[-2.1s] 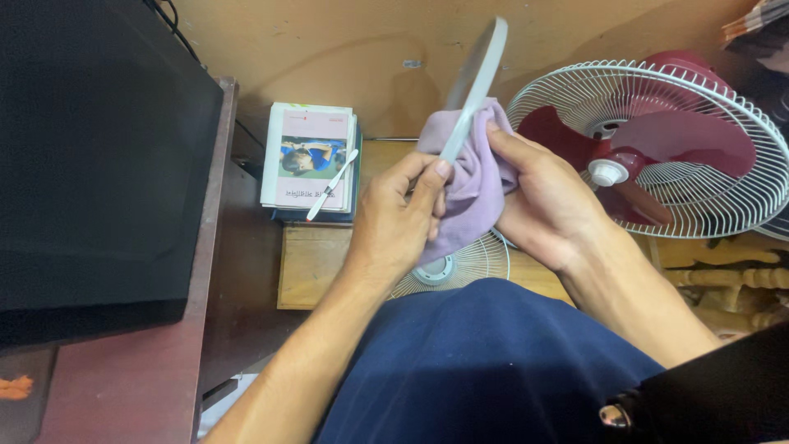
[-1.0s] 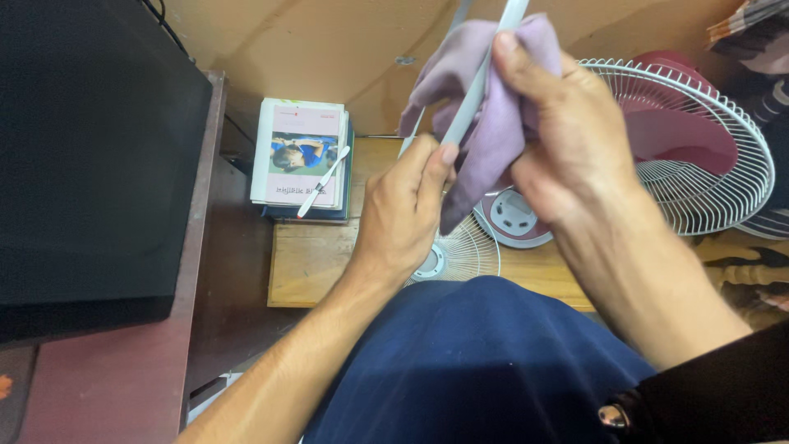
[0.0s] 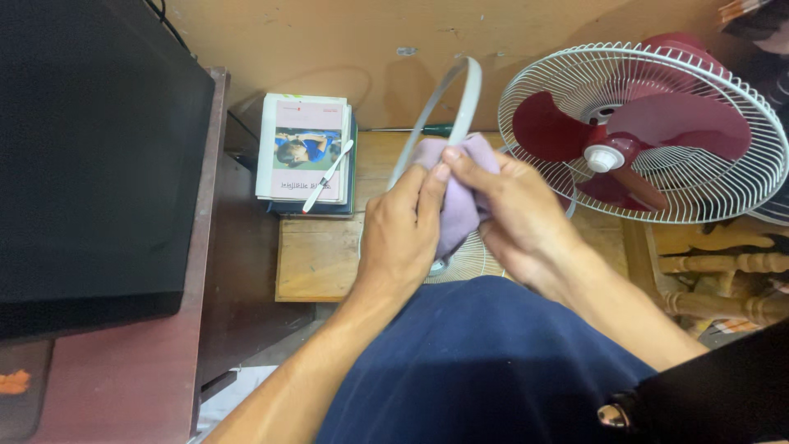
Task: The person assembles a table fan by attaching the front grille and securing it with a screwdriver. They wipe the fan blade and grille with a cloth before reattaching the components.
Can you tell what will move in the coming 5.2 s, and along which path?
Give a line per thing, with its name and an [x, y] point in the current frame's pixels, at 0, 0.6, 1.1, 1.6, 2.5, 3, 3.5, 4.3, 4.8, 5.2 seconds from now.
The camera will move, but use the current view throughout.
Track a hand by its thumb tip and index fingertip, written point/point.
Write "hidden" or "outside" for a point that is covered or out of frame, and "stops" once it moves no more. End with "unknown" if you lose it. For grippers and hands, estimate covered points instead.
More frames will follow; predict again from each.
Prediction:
light grey plastic grille retaining ring: [432, 154] [416, 176] [424, 175] [425, 186] [430, 187] [429, 188] [386, 198] [302, 130] [349, 172] [375, 193]
lilac cloth: [459, 191] [444, 186] [451, 192] [454, 189] [457, 175] [456, 170] [477, 191] [441, 142] stops
white wire front fan grille: [439, 259] [439, 259] [439, 259] [439, 259] [439, 259] [439, 259] [439, 259] [439, 259] [439, 259] [469, 211]
left hand: [439, 181]/[429, 205] [433, 183]/[422, 206] [429, 186]/[419, 204] [431, 199]/[416, 221] [430, 202]/[409, 225] [418, 202]/[403, 222] [394, 164]/[386, 186] [225, 69]/[241, 65] [319, 151]/[317, 138] [350, 179]/[347, 160]
right hand: [455, 151]/[441, 154] [460, 137]/[444, 144] [455, 145]/[440, 149] [468, 138]/[452, 142] [465, 138]/[447, 133] [458, 136]/[441, 141] [469, 149]/[460, 162] [506, 129]/[502, 115] [488, 293]/[488, 281] [486, 299]/[504, 282]

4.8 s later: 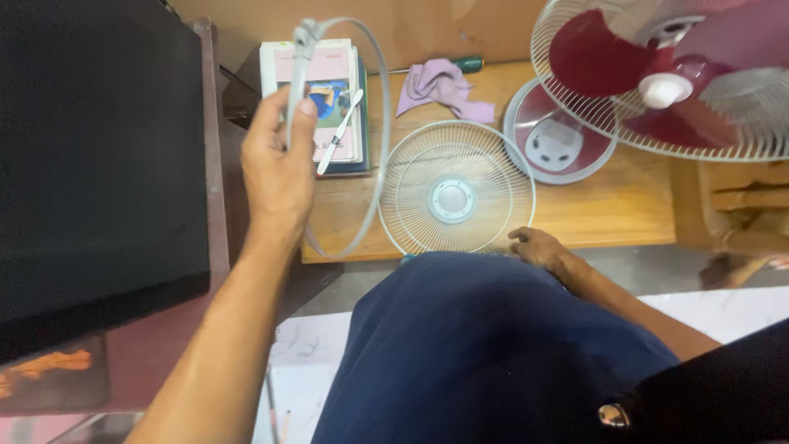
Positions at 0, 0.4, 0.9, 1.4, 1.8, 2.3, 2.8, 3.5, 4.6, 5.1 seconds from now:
light grey plastic grille retaining ring: [339, 138] [370, 162] [369, 149] [356, 142] [357, 142] [362, 150] [380, 148] stops
white wire front fan grille: [455, 196] [466, 196] [470, 200] [503, 204] [510, 201] [509, 201] [525, 204] [605, 135] [566, 124] [558, 123]
left hand: [310, 106]/[307, 90] [351, 136]/[347, 113] [336, 137]/[326, 107] [294, 109]/[291, 101] [297, 130]/[291, 118] [306, 146]/[289, 136] [363, 147]/[356, 122] [481, 110]/[501, 120] [462, 136]/[483, 141] [460, 130]/[506, 132]
right hand: [511, 247]/[511, 233] [509, 252]/[528, 233] [516, 255]/[520, 242] [546, 248]/[557, 238] [550, 228]/[560, 228] [557, 248]/[564, 234] [552, 230]/[562, 207] [754, 70]/[748, 86] [684, 9]/[712, 6] [659, 15]/[687, 4]

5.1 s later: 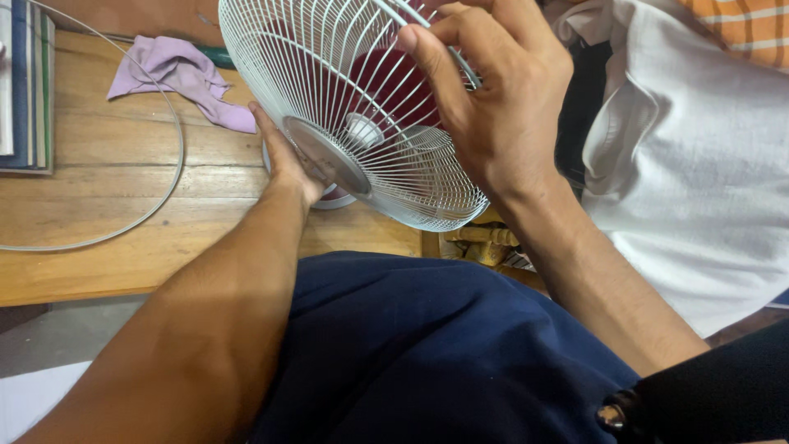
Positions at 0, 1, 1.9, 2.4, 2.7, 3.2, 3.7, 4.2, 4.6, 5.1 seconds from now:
white wire front fan grille: [348, 123] [412, 140] [371, 177] [365, 177] [367, 179] [370, 183] [366, 173] [361, 169] [364, 166] [361, 174]
maroon table fan: [380, 109] [359, 166] [315, 190] [307, 189] [308, 190] [315, 192] [310, 186] [306, 182] [308, 181] [306, 188]
left hand: [246, 105]/[305, 121] [293, 101]/[326, 131] [310, 154]/[268, 161] [307, 154]/[277, 164] [311, 157]/[275, 162] [316, 163]/[271, 162] [306, 163]/[262, 160] [302, 162]/[261, 166] [301, 163]/[259, 168] [270, 157]/[236, 147]
right hand: [412, 38]/[433, 36] [537, 69]/[533, 88] [440, 157]/[442, 152] [429, 162]/[430, 156] [432, 167]/[433, 160] [432, 171]/[442, 170] [423, 158]/[431, 148] [415, 153]/[436, 146] [385, 142]/[419, 108] [380, 178]/[403, 138]

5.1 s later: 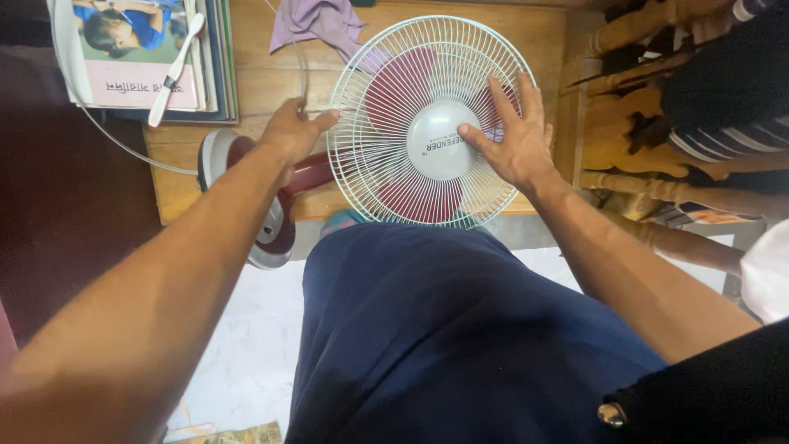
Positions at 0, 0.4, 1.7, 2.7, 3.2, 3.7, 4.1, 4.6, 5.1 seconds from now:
white wire front fan grille: [439, 131] [443, 130] [451, 121] [453, 120] [449, 121] [451, 122] [452, 124] [450, 125] [437, 116]
left hand: [338, 115]/[306, 103] [353, 123]/[341, 111] [360, 122]/[346, 108] [373, 131]/[339, 118] [372, 130]/[340, 122] [373, 126]/[340, 120] [373, 129]/[341, 120] [377, 137]/[338, 120] [103, 91]/[77, 80]
right hand: [462, 136]/[495, 81] [534, 102]/[536, 105] [529, 103]/[554, 85] [528, 106]/[553, 95] [522, 110]/[553, 95] [523, 116]/[553, 97] [523, 122]/[553, 102] [516, 121]/[561, 98] [527, 111]/[569, 95]

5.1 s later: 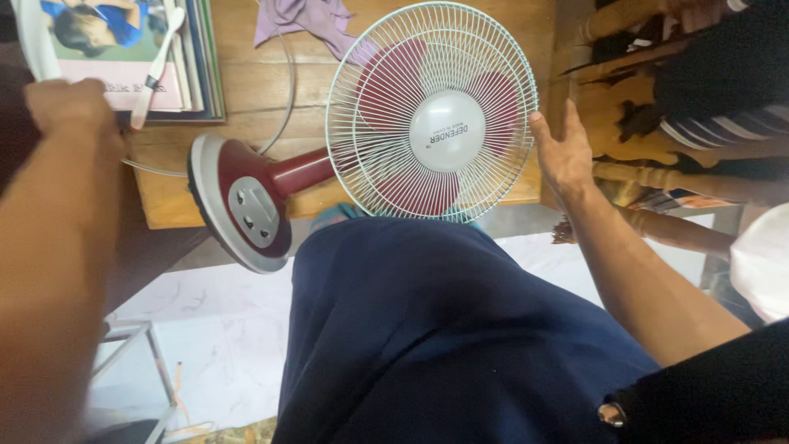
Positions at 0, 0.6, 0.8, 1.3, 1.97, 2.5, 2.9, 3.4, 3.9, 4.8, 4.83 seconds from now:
light grey plastic grille retaining ring: [160, 72] [187, 68] [184, 66] [82, 47] [56, 7] [412, 38] [451, 90] [452, 103] [449, 129] stops
left hand: [93, 94]/[65, 82] [111, 110]/[98, 92] [104, 120]/[93, 100] [75, 123]/[82, 97] outside [227, 136]/[182, 115] [292, 134]/[222, 83] [268, 12]/outside [309, 102]/[308, 69] [334, 108]/[318, 93] [335, 108]/[319, 92]
right hand: [531, 120]/[573, 104] [509, 126]/[537, 112] [511, 124]/[537, 110] [515, 115]/[537, 102] [499, 90]/[532, 44] [582, 79]/[602, 50] [622, 79]/[608, 63] [609, 79]/[599, 60] [567, 70]/[566, 51] [536, 49]/[530, 41] [536, 47]/[530, 40]

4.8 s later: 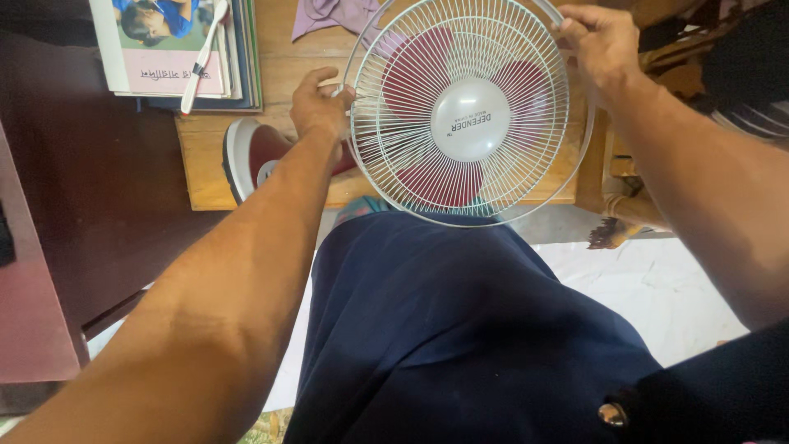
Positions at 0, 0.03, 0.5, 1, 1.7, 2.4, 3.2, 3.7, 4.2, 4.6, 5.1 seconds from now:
white wire front fan grille: [465, 113] [465, 113] [465, 113] [463, 102] [466, 110] [459, 113] [460, 124] [463, 122] [460, 108] [458, 97] [466, 105]
left hand: [353, 92]/[337, 77] [353, 93]/[338, 76] [348, 89]/[345, 85] [348, 74]/[359, 76] [352, 87]/[355, 80] [345, 99]/[350, 90] [349, 147]/[341, 132] [359, 170]/[346, 139] [363, 163]/[356, 137] [383, 185]/[350, 131] [391, 184]/[353, 134]
right hand: [560, 22]/[554, 15] [560, 21]/[554, 13] [562, 32]/[554, 24] [569, 38]/[559, 34] [569, 47]/[556, 45] [566, 45]/[544, 40] [560, 155]/[545, 144] [526, 205]/[517, 189] [509, 208]/[522, 172] [497, 206]/[534, 163] [494, 217]/[532, 174]

